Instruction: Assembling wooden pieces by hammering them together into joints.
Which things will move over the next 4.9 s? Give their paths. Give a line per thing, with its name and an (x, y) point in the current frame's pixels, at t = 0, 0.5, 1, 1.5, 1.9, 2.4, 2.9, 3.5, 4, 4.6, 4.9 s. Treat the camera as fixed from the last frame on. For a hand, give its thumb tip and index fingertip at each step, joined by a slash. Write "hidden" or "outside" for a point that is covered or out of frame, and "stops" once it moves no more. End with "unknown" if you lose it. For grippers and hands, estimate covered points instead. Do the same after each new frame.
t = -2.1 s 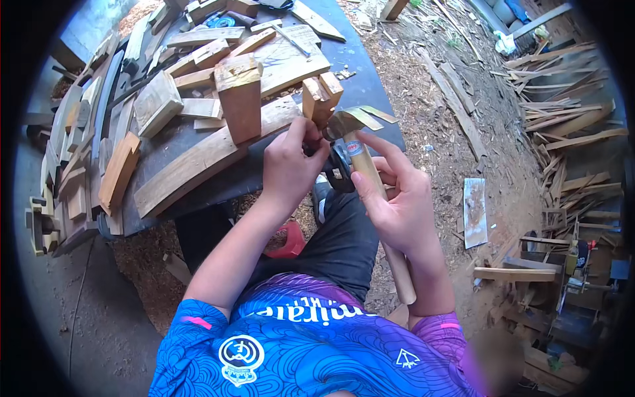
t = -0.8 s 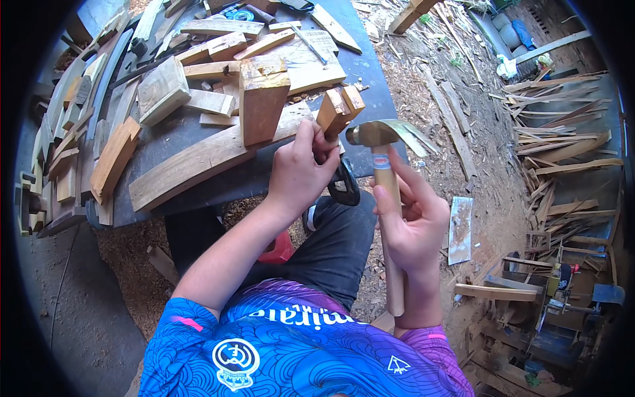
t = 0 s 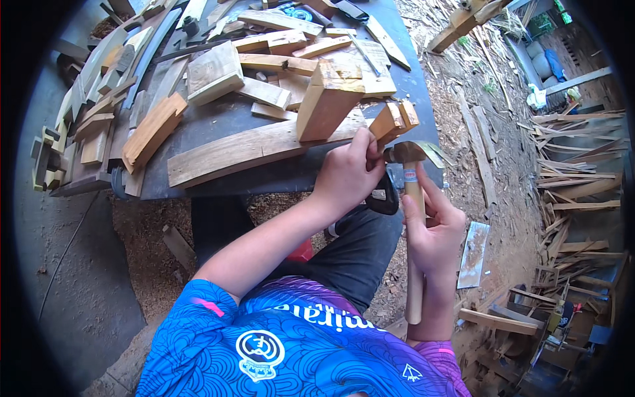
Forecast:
claw hammer with wooden handle: (415, 213) (413, 210) (428, 210) (417, 215) (427, 227) (436, 213) (438, 211) (427, 209) (440, 204) (431, 211) (431, 208)
slotted wooden piece with small base: (392, 123) (389, 123) (387, 123) (389, 124) (390, 121) (398, 128) (398, 134) (400, 133) (401, 132) (395, 133) (392, 132)
left hand: (382, 158)/(368, 149) (378, 159)/(365, 141) (379, 159)/(363, 147) (375, 166)/(370, 137) (381, 134)/(392, 99) (399, 144)/(392, 100) (393, 149)/(391, 119) (395, 150)/(393, 119) (394, 148)/(393, 119) (391, 149)/(390, 121) (388, 150)/(387, 121)
right hand: (409, 201)/(419, 170) (406, 198)/(417, 165) (413, 204)/(427, 169) (407, 197)/(417, 164) (418, 208)/(428, 183) (423, 190)/(433, 160) (428, 182)/(440, 151) (425, 186)/(438, 154) (431, 185)/(448, 155) (419, 186)/(429, 155) (422, 186)/(439, 157)

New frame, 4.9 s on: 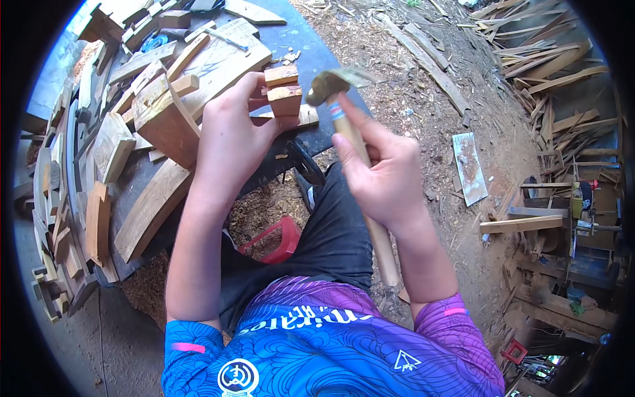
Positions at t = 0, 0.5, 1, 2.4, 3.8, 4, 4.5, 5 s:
claw hammer with wooden handle: (357, 161) (355, 167) (337, 177) (346, 163) (290, 127) stops
slotted wooden piece with small base: (285, 96) (281, 98) (276, 99) (274, 97) (211, 260) (168, 278) (108, 274) (122, 267)
left hand: (289, 117)/(273, 88) (291, 119)/(274, 87) (289, 118)/(266, 92) (282, 111)/(262, 98) (218, 280)/(177, 255) (183, 304)/(146, 269) (112, 289)/(99, 262) (134, 275)/(109, 261)
right hand: (343, 137)/(348, 94) (343, 143)/(350, 106) (326, 152)/(341, 112) (328, 132)/(333, 94) (238, 236)/(226, 210) (194, 257)/(190, 247) (110, 271)/(119, 267) (136, 144)/(98, 137)

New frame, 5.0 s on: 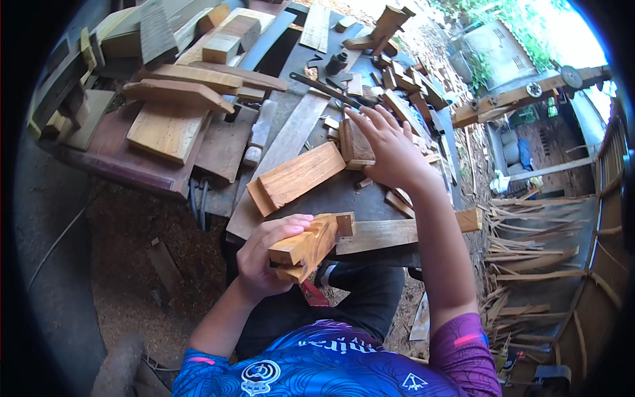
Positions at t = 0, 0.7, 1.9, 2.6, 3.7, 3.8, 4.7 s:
slotted wooden piece with small base: (308, 245) (306, 245) (347, 324) (404, 313) (402, 304) (400, 303) (411, 300)
thick square pale wood block: (357, 142) (400, 94) stops
small metal clipper tool: hidden (347, 152) (383, 301) (428, 303) (425, 302) (426, 302) (426, 290)
left hand: (320, 264)/(300, 227) (317, 264)/(298, 226) (364, 308)/(367, 303) (410, 305)/(423, 296) (408, 302)/(417, 294) (406, 301)/(415, 292) (414, 289)/(416, 285)
right hand: (369, 165)/(351, 113) (345, 158)/(342, 150) (378, 304)/(383, 295) (422, 307)/(431, 298) (418, 305)/(428, 296) (418, 303)/(429, 294) (425, 295)/(428, 287)

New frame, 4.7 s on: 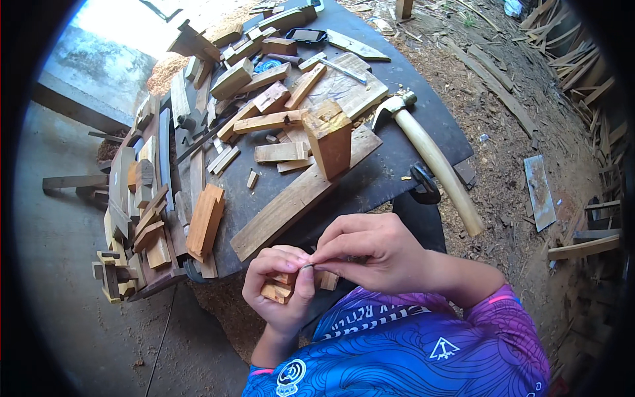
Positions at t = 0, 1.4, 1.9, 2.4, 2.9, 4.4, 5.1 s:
slotted wooden piece with small base: (288, 286) (282, 277) (282, 276) (286, 267) (304, 270) (297, 285) (286, 267)
small metal clipper tool: (317, 264) (321, 262) (319, 263) (321, 252) (326, 244) (321, 257) (280, 233)
left hand: (308, 266)/(291, 266) (306, 263)/(291, 260) (307, 262)/(293, 261) (310, 253)/(297, 252) (323, 254)/(313, 251) (321, 269)/(298, 275) (282, 243)/(269, 254)
right hand: (323, 270)/(317, 259) (320, 271)/(321, 261) (320, 269)/(322, 260) (322, 257)/(321, 246) (331, 256)/(326, 243) (325, 269)/(313, 268) (288, 234)/(287, 230)

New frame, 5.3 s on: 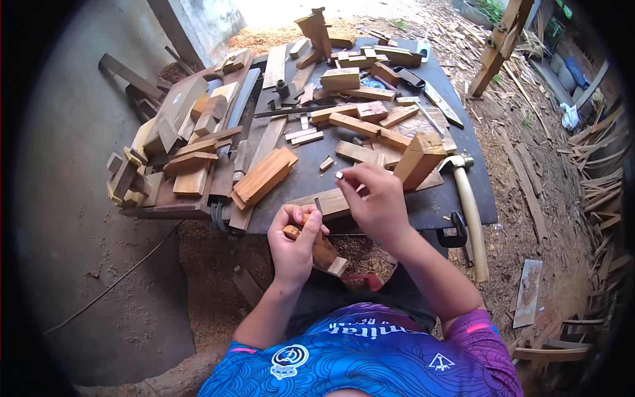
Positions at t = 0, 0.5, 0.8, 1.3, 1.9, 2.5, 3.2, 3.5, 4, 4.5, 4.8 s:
slotted wooden piece with small base: (316, 247) (307, 248) (324, 246) (363, 265) hidden hidden hidden hidden hidden hidden hidden
small metal clipper tool: (319, 206) (322, 219) (347, 223) hidden hidden hidden hidden hidden hidden hidden hidden
left hand: (316, 213)/(301, 222) (323, 229)/(307, 235) (341, 233)/(336, 219) (381, 262)/(376, 255) (390, 305)/(383, 297) (401, 293)/(394, 292) (401, 255)/(398, 253) (397, 245)/(393, 245) (394, 248)/(390, 247) (398, 248)/(393, 247) (393, 237)/(388, 236)
right hand: (340, 184)/(342, 174) (331, 225)/(327, 218) (352, 227)/(352, 221) (387, 258)/(386, 250) (392, 305)/(391, 301) (410, 300)/(413, 298) (399, 255)/(403, 256) (395, 248)/(400, 251) (395, 250)/(399, 252) (397, 248)/(398, 253) (407, 256)/(405, 259)

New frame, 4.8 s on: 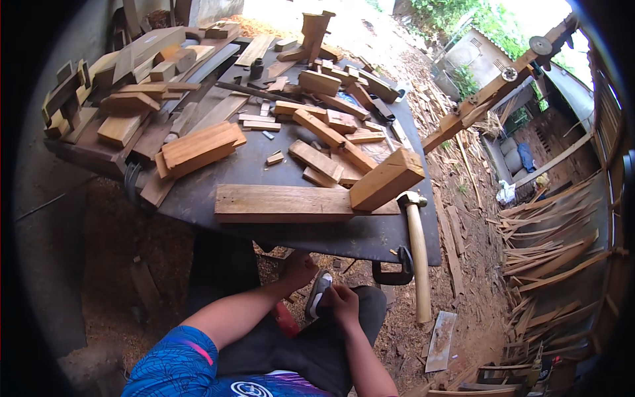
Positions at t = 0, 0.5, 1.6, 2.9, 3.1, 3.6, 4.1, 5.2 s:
slotted wooden piece with small base: hidden (303, 253) (304, 304) (314, 170) (304, 159) (306, 162) (292, 171) (399, 220)
small thin nail: hidden hidden (343, 303) (334, 305) (332, 306) (330, 281) (349, 286) hidden
left hand: (315, 267)/(309, 265) (316, 271)/(313, 268) (303, 303)/(320, 271) (315, 200)/(297, 117) (295, 206)/(300, 153) (310, 212)/(293, 159) (299, 204)/(285, 181) (377, 251)/(384, 238)
right hand: (328, 289)/(325, 292) (320, 204)/(326, 191) (350, 304)/(351, 299) (335, 313)/(335, 305) (333, 312)/(334, 305) (336, 290)/(337, 281) (350, 294)/(351, 286) (388, 251)/(391, 247)

